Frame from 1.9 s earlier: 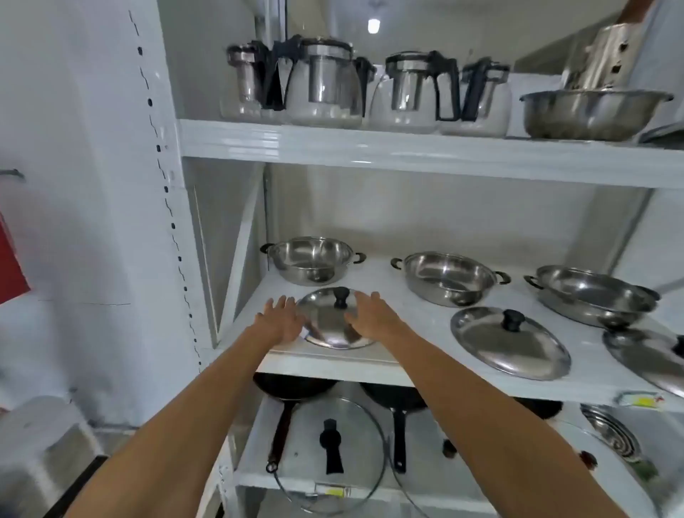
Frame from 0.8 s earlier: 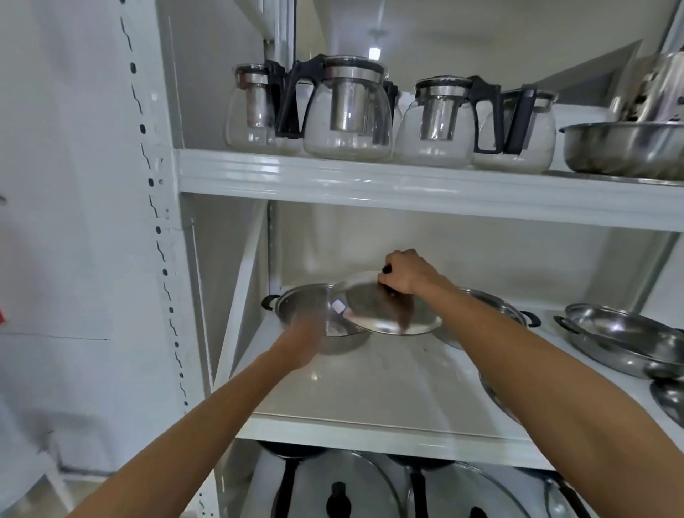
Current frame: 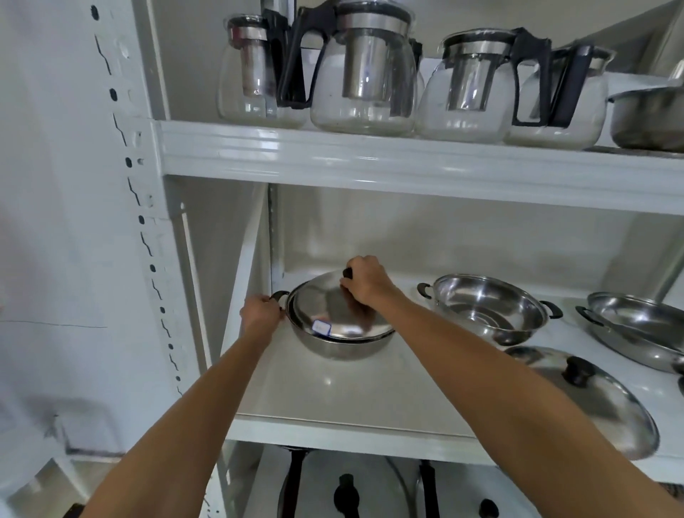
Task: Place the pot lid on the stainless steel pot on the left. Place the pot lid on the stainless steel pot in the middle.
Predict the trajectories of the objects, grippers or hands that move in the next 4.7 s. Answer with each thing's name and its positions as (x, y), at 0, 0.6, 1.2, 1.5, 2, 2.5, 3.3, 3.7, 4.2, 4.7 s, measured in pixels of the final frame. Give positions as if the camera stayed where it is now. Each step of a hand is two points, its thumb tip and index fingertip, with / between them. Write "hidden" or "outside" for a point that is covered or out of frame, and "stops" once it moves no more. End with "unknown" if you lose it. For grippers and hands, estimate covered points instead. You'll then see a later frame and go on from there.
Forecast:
steel lid with black knob: (582, 398) (582, 398) (582, 398) (582, 398) (582, 398) outside outside (586, 323) (553, 326) (533, 324)
two-handled steel pot: (488, 309) (488, 309) (488, 309) (488, 309) (488, 309) (487, 309) (496, 322) (488, 334) stops
left hand: (273, 307)/(280, 307) (270, 308)/(270, 303) (272, 306)/(273, 303) (271, 301)/(257, 300) (435, 294)/(434, 299) (445, 299)/(430, 295) (443, 319)/(440, 317) (428, 327)/(428, 325) (431, 330)/(434, 323) (439, 330)/(433, 328)
right hand: (344, 278)/(351, 276) (338, 281)/(345, 283) (339, 284)/(347, 284) (344, 286)/(358, 268) (575, 334)/(581, 340) (578, 373)/(580, 364) (581, 288)/(594, 290) (520, 290)/(526, 293) (509, 298)/(517, 304) (502, 297)/(509, 298)

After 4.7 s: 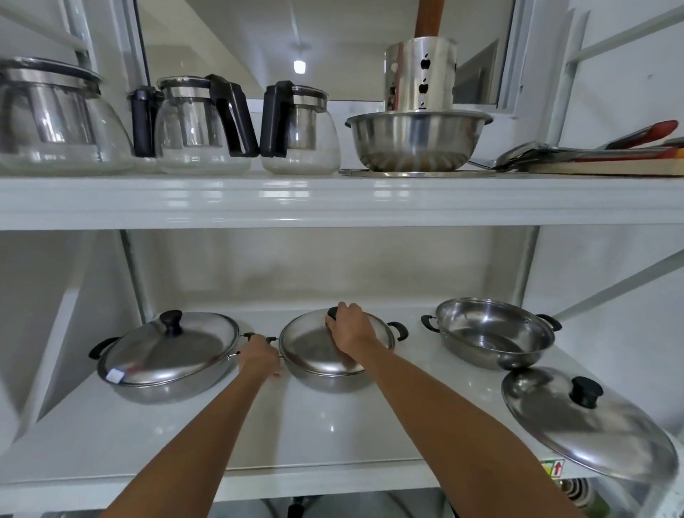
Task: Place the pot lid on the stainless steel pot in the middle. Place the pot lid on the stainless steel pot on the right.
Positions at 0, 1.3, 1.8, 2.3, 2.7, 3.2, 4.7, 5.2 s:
steel lid with black knob: (588, 422) (552, 424) (591, 409) (545, 362) (500, 346) (482, 349) (495, 344) (499, 347)
two-handled steel pot: (493, 332) (494, 331) (492, 340) (476, 367) (471, 366) (497, 370) (500, 361) (501, 364)
left hand: (270, 357)/(269, 356) (461, 330)/(465, 333) (464, 361)/(481, 364) (446, 371)/(444, 373) (416, 355)/(408, 352) (436, 355)/(436, 351) (435, 346)/(436, 343) (437, 343)/(435, 340)
right hand: (329, 316)/(342, 316) (584, 404)/(581, 382) (629, 384)/(640, 382) (573, 338)/(597, 336) (523, 323)/(532, 317) (503, 324)/(511, 322) (508, 318)/(518, 320) (507, 321)/(519, 321)

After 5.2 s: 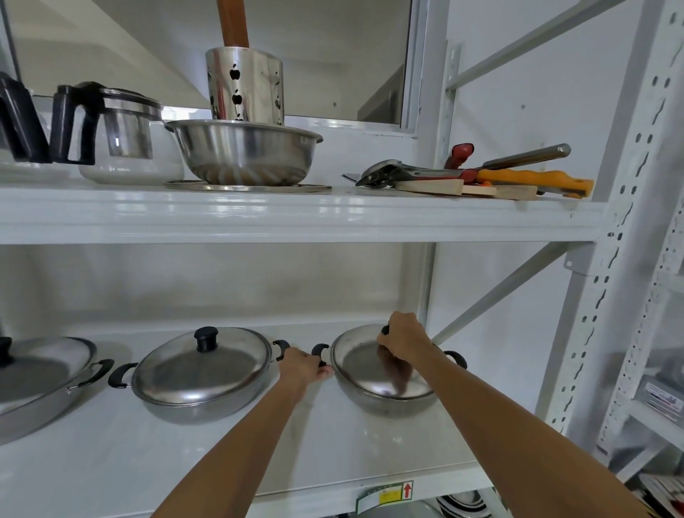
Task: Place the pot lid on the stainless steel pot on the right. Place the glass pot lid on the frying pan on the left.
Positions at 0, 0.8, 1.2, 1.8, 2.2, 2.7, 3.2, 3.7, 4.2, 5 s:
steel lid with black knob: (387, 361) (392, 345) (392, 345) (392, 345) (392, 345) (392, 345) (392, 345) (392, 345) hidden hidden
two-handled steel pot: (387, 379) (386, 363) (386, 363) (386, 363) (386, 363) (386, 363) (386, 363) (386, 363) hidden hidden
left hand: (316, 361)/(315, 358) (229, 427)/(233, 431) (112, 494)/(129, 495) outside outside outside outside outside outside outside
right hand: (382, 336)/(393, 335) (358, 373)/(385, 343) (262, 451)/(285, 428) outside outside outside outside outside outside/(39, 515) outside/(17, 513)

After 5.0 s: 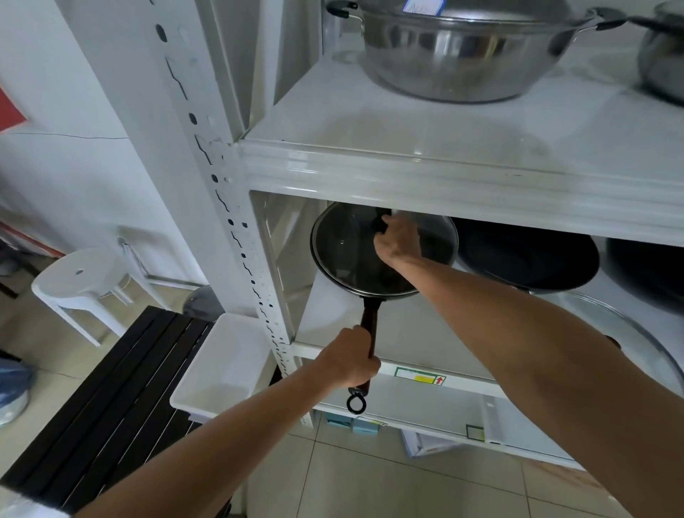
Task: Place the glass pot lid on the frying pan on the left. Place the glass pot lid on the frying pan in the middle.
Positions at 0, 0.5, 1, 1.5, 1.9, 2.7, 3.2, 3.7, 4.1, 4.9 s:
glass lid with brown knob: (609, 347) (609, 347) (609, 347) (609, 347) (609, 347) (609, 347) (609, 347) (609, 347) (609, 347) (599, 376)
left hand: (371, 356)/(361, 344) (372, 362)/(361, 346) (364, 369)/(355, 350) (364, 366)/(354, 347) (364, 364)/(356, 347) (354, 364)/(348, 347) (353, 362)/(347, 345) (346, 365)/(341, 350) (416, 383)/(391, 332) (539, 330)/(527, 307)
right hand: (383, 235)/(384, 218) (381, 232)/(383, 224) (375, 234)/(377, 227) (370, 235)/(373, 227) (374, 232)/(375, 232) (378, 240)/(380, 237) (379, 242)/(379, 241) (373, 245)/(387, 226) (574, 316)/(576, 288) (608, 353)/(608, 346)

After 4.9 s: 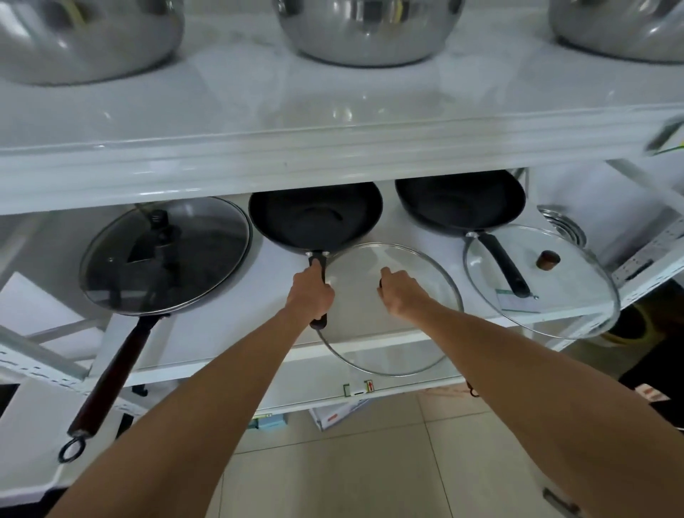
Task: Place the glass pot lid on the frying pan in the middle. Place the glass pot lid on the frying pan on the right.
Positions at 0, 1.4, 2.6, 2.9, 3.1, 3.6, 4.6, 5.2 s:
glass lid with brown knob: (387, 309) (357, 255) (346, 248) (342, 250) (340, 238) stops
glass lid with brown knob: (541, 281) (541, 281) (541, 281) (541, 281) (541, 281) (541, 281) (528, 281) (552, 256)
black frying pan with black handle: (315, 216) (343, 248) (343, 252) (341, 252) (340, 246) stops
black frying pan with black handle: (461, 200) (461, 200) (461, 200) (461, 200) (461, 200) (461, 200) (429, 193) (431, 200)
left hand: (322, 286)/(315, 267) (355, 356)/(345, 322) (352, 349)/(341, 318) (350, 345)/(341, 312) (355, 333)/(349, 306) (489, 315)/(463, 284) (470, 251)/(475, 256) (473, 259)/(474, 264)
right hand: (386, 287)/(389, 281) (355, 226)/(363, 225) (339, 228)/(344, 216) (333, 231)/(348, 198) (345, 240)/(355, 204) (578, 254)/(579, 234) (553, 246)/(558, 244) (585, 214)/(591, 215)

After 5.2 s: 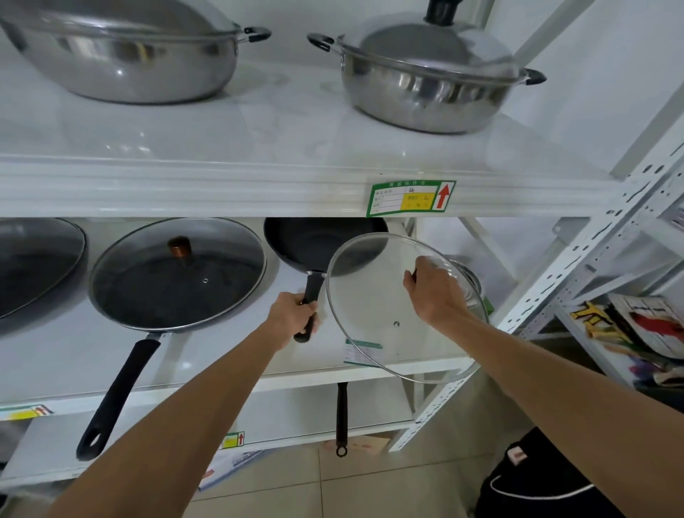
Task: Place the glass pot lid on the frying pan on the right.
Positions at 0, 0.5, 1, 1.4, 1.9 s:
glass lid with brown knob: (406, 308) (391, 289) (365, 278) (364, 274) (362, 272)
black frying pan with black handle: (324, 241) (347, 266) (349, 271) stops
left hand: (310, 306)/(313, 311) (357, 360)/(357, 366) (386, 375)/(373, 378) (386, 383)/(367, 387) (385, 384)/(365, 390)
right hand: (409, 268)/(420, 269) (391, 249)/(401, 249) (361, 250)/(376, 241) (357, 247)/(369, 243) (354, 251)/(365, 241)

